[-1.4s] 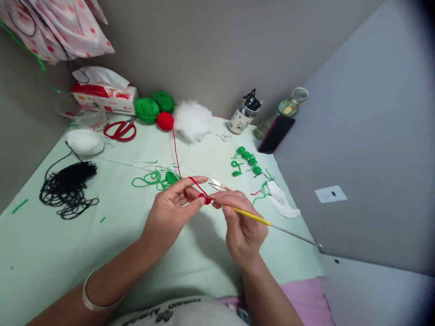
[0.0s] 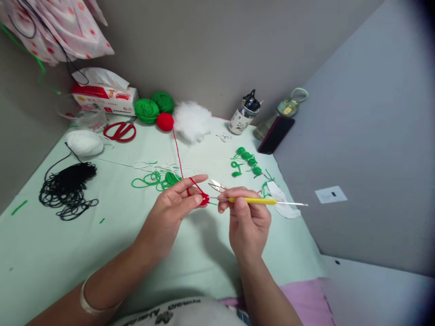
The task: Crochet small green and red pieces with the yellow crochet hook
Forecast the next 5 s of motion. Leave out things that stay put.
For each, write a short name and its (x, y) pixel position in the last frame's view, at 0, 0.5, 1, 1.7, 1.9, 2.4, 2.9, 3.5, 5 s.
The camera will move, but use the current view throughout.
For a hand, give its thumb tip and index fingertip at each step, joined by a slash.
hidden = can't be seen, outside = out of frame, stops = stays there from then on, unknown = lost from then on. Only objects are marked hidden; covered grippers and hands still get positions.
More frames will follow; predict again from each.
yellow crochet hook: (253, 201) (246, 201) (238, 194) (236, 196) (232, 196) (212, 195) (204, 200) (196, 205) (174, 178)
small red crochet piece with its yarn: (204, 199) (208, 204) (208, 202) (208, 201) (210, 204) (196, 197) (193, 200) (181, 207) (188, 188)
left hand: (205, 193)/(208, 178) (213, 198)/(213, 174) (212, 200)/(215, 180) (212, 199)/(207, 174) (214, 199)/(211, 179) (198, 185)/(197, 190) (194, 189)/(191, 194) (186, 194)/(183, 199) (193, 187)/(182, 191)
right hand: (235, 197)/(225, 196) (232, 197)/(223, 196) (228, 190)/(219, 191) (222, 194)/(214, 192) (218, 195)/(212, 194) (198, 201)/(197, 215) (209, 186)/(203, 200) (202, 186)/(202, 205) (206, 172)/(205, 188)

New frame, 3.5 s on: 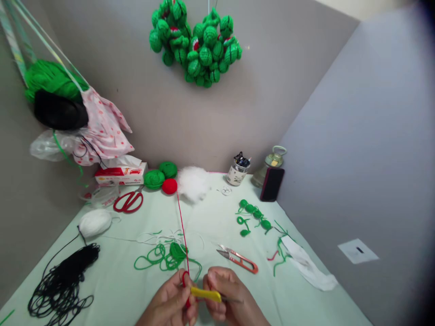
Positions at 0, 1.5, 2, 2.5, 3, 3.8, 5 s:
yellow crochet hook: (205, 293) (179, 256) (178, 260) (164, 266) (166, 264) stops
small red crochet piece with its yarn: (188, 301) (195, 268) (196, 277) (189, 269) (189, 267) (191, 273) (188, 277)
left hand: (193, 280)/(189, 284) (200, 267)/(188, 273) (199, 267)/(195, 272) (193, 258)/(198, 265) (193, 262)/(187, 268) (195, 264)/(189, 266) (192, 265)/(189, 271)
right hand: (209, 267)/(212, 293) (211, 244)/(213, 266) (208, 249)/(203, 267) (195, 277)/(185, 274) (195, 269)/(188, 270) (194, 264)/(195, 268) (190, 272)/(191, 271)

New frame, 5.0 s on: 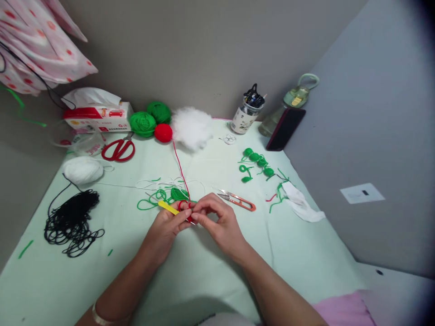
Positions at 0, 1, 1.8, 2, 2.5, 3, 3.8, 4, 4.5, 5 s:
right hand: (192, 213)/(193, 213) (197, 210)/(196, 213) (197, 216)/(192, 218) (191, 222)/(185, 223) (197, 211)/(194, 214) (196, 210)/(190, 211) (195, 212)/(189, 210) (193, 212)/(189, 211) (196, 212)/(194, 216) (190, 216)/(192, 217)

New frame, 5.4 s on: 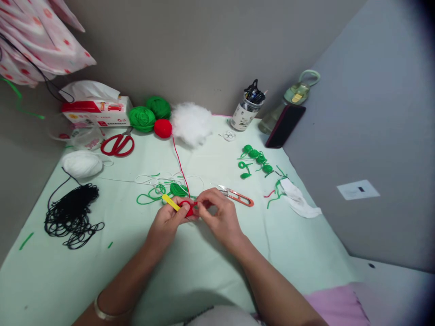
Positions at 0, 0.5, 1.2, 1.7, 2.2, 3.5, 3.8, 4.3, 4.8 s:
yellow crochet hook: (171, 202) (164, 201) (165, 202) (159, 202) (155, 198) (153, 204) (151, 203) (196, 209) (231, 209)
small red crochet piece with its yarn: (190, 210) (187, 208) (189, 207) (183, 207) (176, 205) (177, 207) (175, 208) (187, 213) (205, 221)
orange thread snips: (237, 197) (237, 197) (237, 197) (237, 197) (226, 193) (188, 213) (204, 200) (235, 195) (235, 195)
left hand: (192, 202)/(193, 204) (190, 202)/(181, 201) (191, 202)/(182, 202) (187, 202)/(176, 200) (180, 196)/(176, 196) (180, 198)/(174, 192) (177, 198)/(174, 193) (199, 220)/(204, 198) (194, 211)/(197, 200)
right hand: (199, 204)/(196, 207) (199, 203)/(197, 206) (195, 206)/(193, 210) (207, 199)/(206, 200) (231, 199)/(226, 197) (192, 207)/(185, 220) (207, 197)/(203, 204) (187, 220)/(185, 222) (223, 216)/(219, 210)

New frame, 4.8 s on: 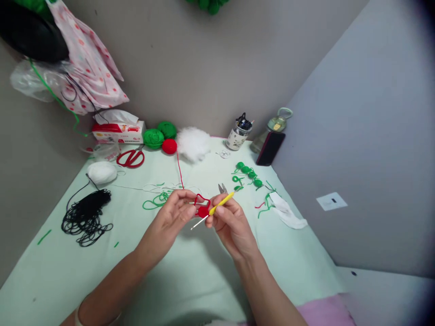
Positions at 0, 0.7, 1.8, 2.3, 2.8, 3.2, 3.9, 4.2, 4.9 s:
yellow crochet hook: (222, 203) (231, 208) (248, 202) (240, 203) (230, 220) (219, 225) (222, 223) (225, 221) (228, 219)
small red crochet piece with its yarn: (203, 211) (205, 210) (239, 210) (221, 208) (206, 221) (197, 224) (204, 232) (207, 232) (211, 230)
white yarn strand: (145, 189) (145, 189) (145, 189) (145, 189) (145, 189) (145, 189) (150, 172) (136, 156) (128, 104)
left hand: (196, 203)/(198, 198) (205, 204)/(207, 210) unknown
right hand: (215, 206)/(214, 205) (215, 206)/(213, 206) (238, 205)/(242, 204) (222, 204)/(227, 203) (206, 218)/(204, 215) (199, 225)/(196, 225) (203, 230)/(204, 230) (208, 228)/(208, 228) (212, 226)/(212, 227)

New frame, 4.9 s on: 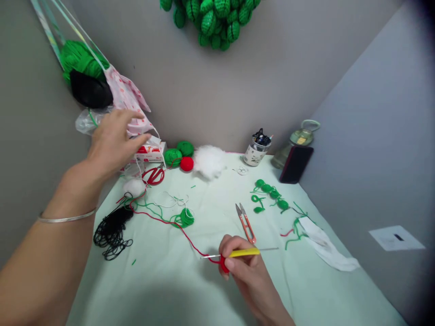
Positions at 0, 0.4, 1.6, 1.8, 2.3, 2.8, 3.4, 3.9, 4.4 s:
yellow crochet hook: (244, 253) (241, 251) (233, 250) (230, 247) (227, 256) (240, 257) (231, 256) (232, 247) (245, 247)
small red crochet piece with its yarn: (224, 264) (222, 263) (217, 266) (213, 264) (213, 279) (224, 287) (220, 284) (220, 270) (230, 269)
white yarn strand: (151, 134) (167, 198) (206, 227) (211, 227) (190, 240) (187, 254) (183, 231) (204, 233) (222, 242)
left hand: (150, 133)/(149, 125) (170, 201)/(167, 202) (206, 219)/(206, 222) (209, 218)/(206, 222) (185, 199)/(172, 217) (182, 232)/(157, 252) (173, 193)/(168, 207) (198, 207)/(198, 211) (206, 212)/(229, 227)
right hand: (225, 260)/(225, 260) (223, 258)/(223, 258) (212, 258)/(209, 233) (208, 253)/(209, 251) (207, 273)/(205, 254) (216, 283)/(217, 276) (211, 279)/(204, 254) (213, 260)/(212, 260) (223, 259)/(221, 258)

